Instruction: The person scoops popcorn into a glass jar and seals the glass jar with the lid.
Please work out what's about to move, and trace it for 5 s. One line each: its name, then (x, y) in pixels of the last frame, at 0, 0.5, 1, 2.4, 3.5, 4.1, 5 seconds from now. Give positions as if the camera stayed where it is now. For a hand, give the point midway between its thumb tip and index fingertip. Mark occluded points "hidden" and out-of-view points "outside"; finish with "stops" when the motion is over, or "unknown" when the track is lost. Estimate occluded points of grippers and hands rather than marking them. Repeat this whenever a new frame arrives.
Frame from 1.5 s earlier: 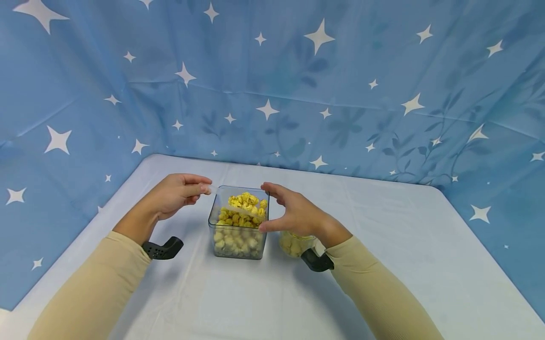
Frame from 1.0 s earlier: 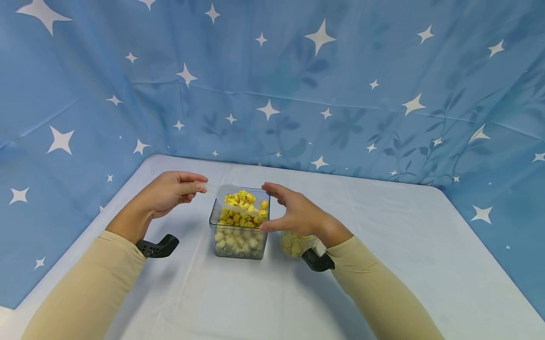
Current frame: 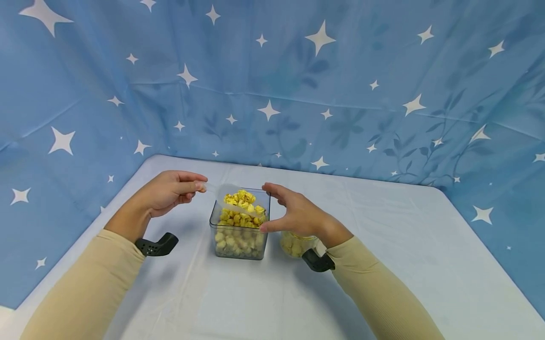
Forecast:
translucent plastic scoop: (232, 199) (234, 196) (247, 195) (274, 198) (284, 201) (286, 200) (266, 191)
left hand: (208, 183) (210, 180) (223, 178) (253, 180) (270, 179) (274, 179) (252, 173)
right hand: (265, 205) (274, 201) (299, 209) (306, 220) (307, 221) (306, 220) (307, 216)

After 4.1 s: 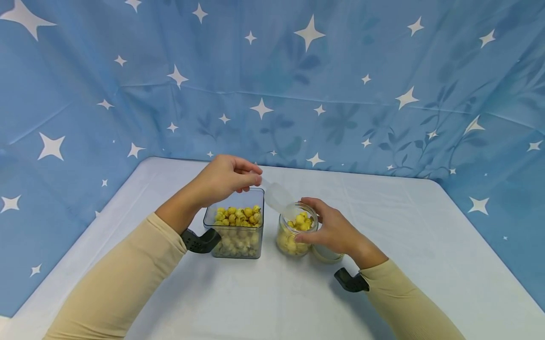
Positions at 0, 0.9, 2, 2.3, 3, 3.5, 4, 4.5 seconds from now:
translucent plastic scoop: (278, 198) (259, 190) (214, 193) (215, 194) (224, 208) (225, 212) (227, 213) (233, 213)
left hand: (266, 177) (243, 172) (194, 172) (201, 172) (221, 182) (220, 188) (222, 190) (225, 193)
right hand: (301, 218) (301, 213) (258, 204) stops

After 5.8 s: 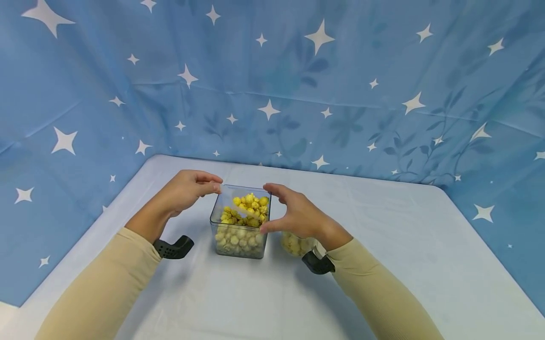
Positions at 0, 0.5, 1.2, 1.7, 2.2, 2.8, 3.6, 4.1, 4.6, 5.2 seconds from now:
translucent plastic scoop: (238, 205) (238, 204) (237, 204) (238, 204) (238, 200) (239, 199) (237, 200) (239, 198) (237, 197) (236, 193)
left hand: (225, 184) (220, 184) (218, 186) (216, 185) (211, 185) (212, 184) (208, 186) (210, 187) (205, 187) (203, 184)

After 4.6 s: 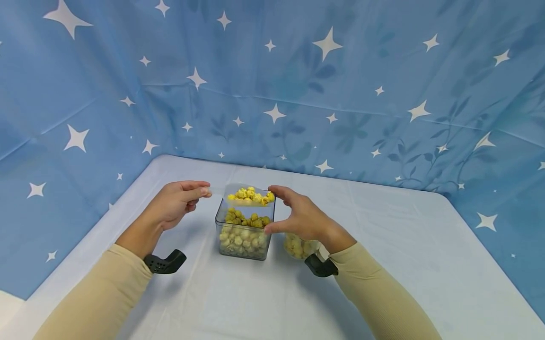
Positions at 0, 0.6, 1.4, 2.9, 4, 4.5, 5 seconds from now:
translucent plastic scoop: (243, 198) (241, 194) (246, 192) (282, 202) (278, 196) (242, 187) (238, 198)
left hand: (212, 187) (209, 184) (215, 180) (261, 181) (249, 178) (208, 170) (207, 181)
right hand: (269, 208) (270, 208) (286, 203) (313, 223) stops

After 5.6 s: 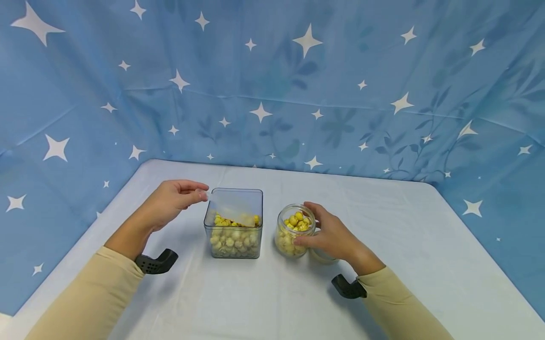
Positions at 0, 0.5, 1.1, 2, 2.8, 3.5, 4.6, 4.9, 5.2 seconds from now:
round glass jar: (295, 231) (295, 231) (295, 231) (296, 230) (302, 231) (303, 234) (305, 239) stops
beige jar lid: (324, 256) (324, 256) (324, 256) (326, 246) (332, 217) (318, 216) stops
left hand: (211, 192) (209, 190) (274, 213) (298, 221) (304, 224) (312, 226) (314, 222) stops
right hand: (302, 222) (304, 221) (334, 229) (332, 244) (334, 215) (317, 211) (308, 213) (309, 212) (321, 207)

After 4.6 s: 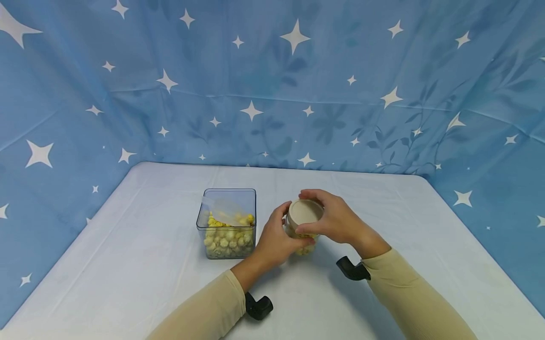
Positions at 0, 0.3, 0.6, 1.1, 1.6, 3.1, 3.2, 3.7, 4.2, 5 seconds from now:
right hand: (302, 211) (302, 209) (314, 204) (314, 220) stops

